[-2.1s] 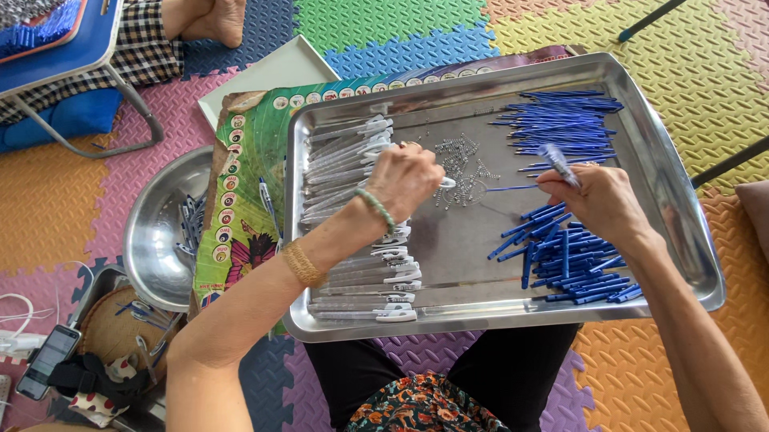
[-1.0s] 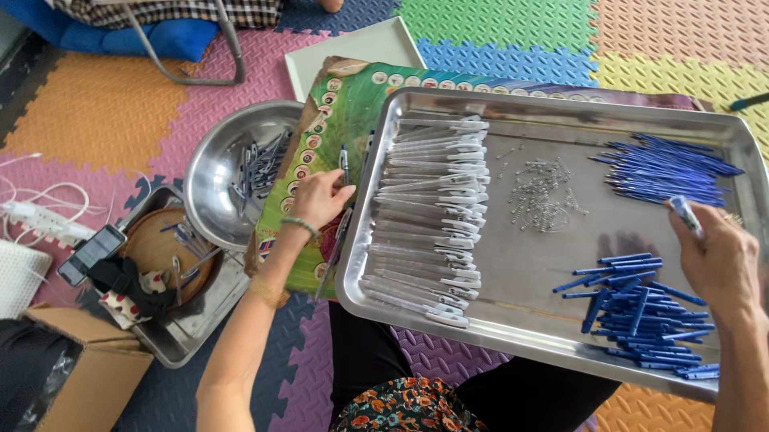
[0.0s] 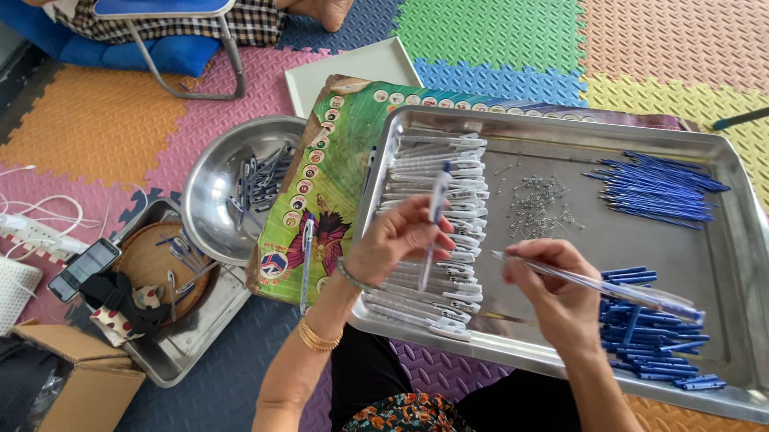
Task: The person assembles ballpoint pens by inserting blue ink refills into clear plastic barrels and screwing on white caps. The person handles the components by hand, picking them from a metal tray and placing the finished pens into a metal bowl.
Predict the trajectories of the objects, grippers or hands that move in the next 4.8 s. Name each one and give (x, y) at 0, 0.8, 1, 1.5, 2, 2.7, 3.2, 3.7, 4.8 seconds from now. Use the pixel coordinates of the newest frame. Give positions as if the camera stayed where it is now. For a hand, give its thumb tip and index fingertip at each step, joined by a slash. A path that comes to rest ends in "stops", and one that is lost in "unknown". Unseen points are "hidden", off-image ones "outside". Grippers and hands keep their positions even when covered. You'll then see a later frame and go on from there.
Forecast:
clear pen with blue button: (598, 286) (586, 322) (518, 358) (592, 272) (730, 235) (653, 211) (632, 237) (760, 207) (650, 289)
clear pen barrel with white clip: (434, 228) (477, 273) (477, 270) (478, 316) (471, 341) (490, 276) (483, 207) (451, 239) hidden
clear pen barrel with white clip: (305, 264) (305, 264) (305, 264) (305, 264) (305, 264) (305, 264) (305, 264) (305, 264) (307, 247)
thin blue ink refill: hidden hidden hidden hidden (536, 285) (554, 240) (598, 229) (654, 218) (643, 224)
left hand: (435, 229)/(446, 202) (484, 283)/(490, 244) (483, 279)/(486, 243) (482, 318)/(511, 268) (481, 343)/(521, 294) (501, 282)/(527, 247) (492, 213)/(493, 215) (458, 238)/(467, 233) (327, 231)/(331, 221)
right hand: (509, 263)/(518, 253) (491, 273)/(504, 275) (490, 291)/(487, 295) (528, 253)/(510, 262) (662, 216)/(653, 222) (595, 214)/(577, 217) (623, 222)/(610, 217) (704, 202)/(684, 207) (662, 267)/(607, 277)

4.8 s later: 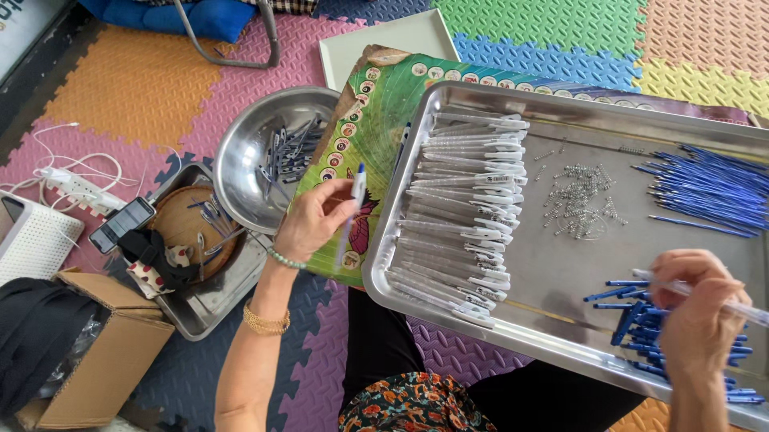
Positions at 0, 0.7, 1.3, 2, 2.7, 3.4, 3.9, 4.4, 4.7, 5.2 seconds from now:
clear pen with blue button: (703, 296) (606, 302) (604, 299) (607, 302) (612, 307) (616, 309) (621, 309) (620, 307) (622, 311) (556, 362)
clear pen barrel with white clip: (351, 218) (482, 277) (488, 279) (491, 283) (496, 282) (502, 286) (502, 287) (500, 289) (503, 289) (504, 284)
left hand: (359, 208)/(363, 199) (482, 271)/(499, 242) (492, 277)/(507, 246) (494, 279)/(512, 253) (496, 279)/(512, 252) (504, 284)/(521, 258) (505, 286)/(517, 255) (505, 284)/(520, 257) (506, 286)/(521, 258) (511, 281)/(520, 255)
right hand: (723, 275)/(653, 280) (516, 262)/(527, 257) (514, 266)/(524, 265) (523, 270)/(530, 269) (526, 271)/(534, 273) (539, 272)/(549, 278) (538, 275)/(546, 276) (545, 274)/(552, 273) (535, 273)/(543, 275) (513, 286)/(519, 293)

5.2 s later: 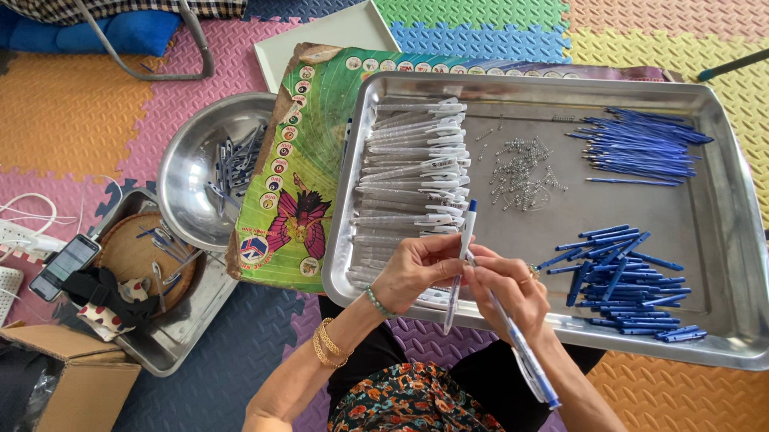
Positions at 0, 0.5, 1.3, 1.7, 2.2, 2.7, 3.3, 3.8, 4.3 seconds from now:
clear pen with blue button: (514, 336) (528, 226) (654, 173) (663, 217) (691, 151) (627, 176) (745, 145) (614, 236) (662, 243)
large steel tray: (537, 215) (537, 215) (537, 215) (537, 215) (537, 215) (537, 215) (542, 217) (525, 225) (525, 225)
clear pen barrel with white clip: (459, 269) (455, 308) (455, 322) (460, 277) (456, 201) (484, 179) (495, 172) (411, 176) hidden
thin blue ink refill: hidden hidden (515, 258) (523, 220) (579, 187) (582, 185) hidden hidden hidden
left hand: (465, 265)/(471, 238) (463, 303)/(489, 256) (464, 320)/(507, 268) (476, 274)/(517, 229) (471, 201)/(485, 195) (494, 180)/(510, 177) (514, 178)/(517, 166) (421, 189)/(431, 174) (311, 218)/(295, 191)
right hand: (466, 269)/(472, 275) (490, 240)/(482, 241) (607, 193)/(592, 211) (633, 231)/(628, 227) (634, 158)/(616, 168) (616, 174)/(608, 185) (710, 159)/(729, 141) (619, 243)/(606, 228) (650, 238)/(642, 222)

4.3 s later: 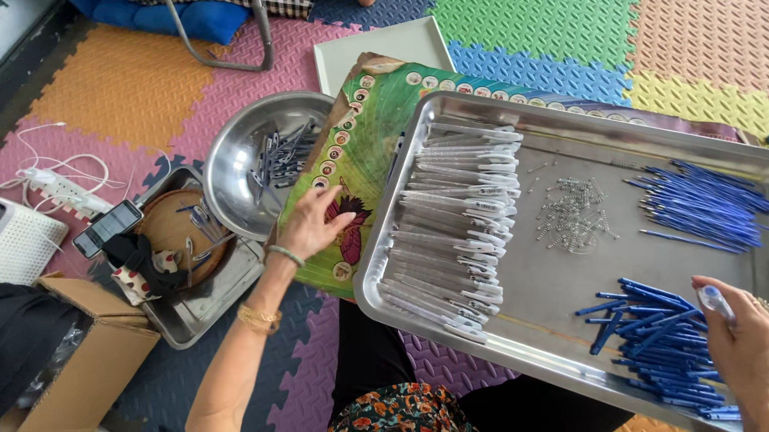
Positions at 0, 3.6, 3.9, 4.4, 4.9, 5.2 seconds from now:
clear pen with blue button: (717, 305) (752, 362) (699, 342) (601, 277) (603, 283) (603, 285)
clear pen barrel with white clip: hidden (349, 170) (383, 194) (477, 262) (482, 270) (485, 271)
left hand: (352, 217)/(341, 188) (351, 173)/(348, 176) (388, 202)/(395, 193) (480, 272)/(495, 234) (489, 272)/(504, 243) (492, 274)/(506, 243)
right hand: (705, 297)/(698, 279) (762, 332)/(747, 326) (642, 302)/(625, 301) (510, 254)/(515, 249) stops

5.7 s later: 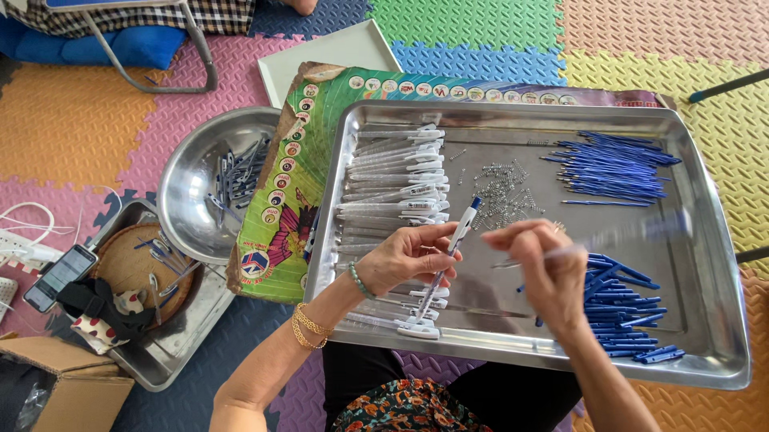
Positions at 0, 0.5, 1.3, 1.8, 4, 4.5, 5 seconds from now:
clear pen with blue button: (595, 244) (581, 165) (551, 168) (578, 168) hidden hidden hidden
clear pen barrel with white clip: (446, 264) (459, 308) (452, 269) (445, 199) hidden hidden hidden
clear pen barrel with white clip: hidden hidden hidden hidden hidden (301, 209) (277, 183)
thin blue ink refill: hidden hidden (516, 212) (544, 197) (618, 225) stops
left hand: (452, 264)/(463, 230) (466, 308)/(493, 248) (470, 263)/(499, 224) (459, 198)/(464, 201) (307, 289)/(327, 220) (305, 220)/(309, 213) (280, 202)/(280, 183)
right hand: (506, 229)/(495, 250) (544, 192)/(533, 211) (536, 199)/(517, 202) (573, 188)/(565, 185) unknown

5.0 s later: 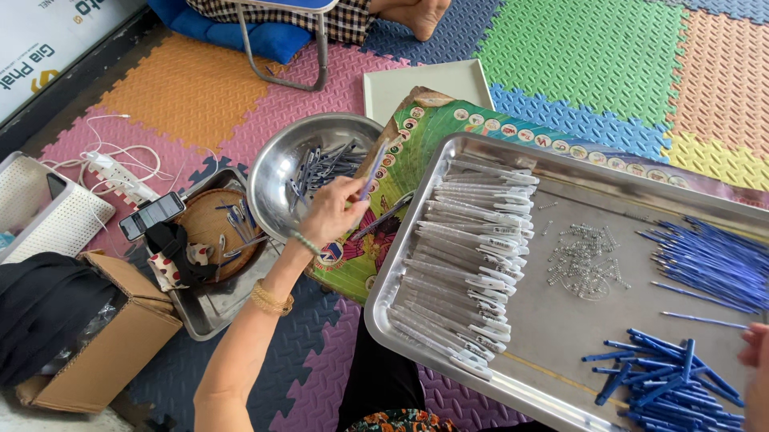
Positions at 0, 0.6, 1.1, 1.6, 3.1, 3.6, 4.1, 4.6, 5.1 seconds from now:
clear pen with blue button: hidden (630, 281) (718, 322) (663, 337) outside (645, 259) (714, 267) outside (654, 337)
clear pen barrel with white clip: (368, 186) (506, 303) (529, 305) (533, 307) (513, 340) (525, 321) (522, 251) (567, 264) (474, 196)
thin blue ink refill: hidden hidden hidden hidden (579, 308) (589, 293) (632, 277) (697, 300) (700, 299)
left hand: (366, 203)/(369, 187) (527, 313)/(527, 301) (541, 307)/(558, 289) (545, 311)/(563, 287) (536, 343)/(574, 311) (549, 323)/(583, 291) (530, 255)/(538, 256) (572, 277)/(578, 270) (477, 207)/(496, 199)
right hand: outside/(747, 324) (584, 285)/(559, 277) (668, 296)/(610, 291) (563, 304)/(571, 299) (730, 306)/(705, 327) (603, 281)/(591, 284) (689, 275)/(676, 277) (767, 289)/(751, 292) (668, 359)/(664, 342)

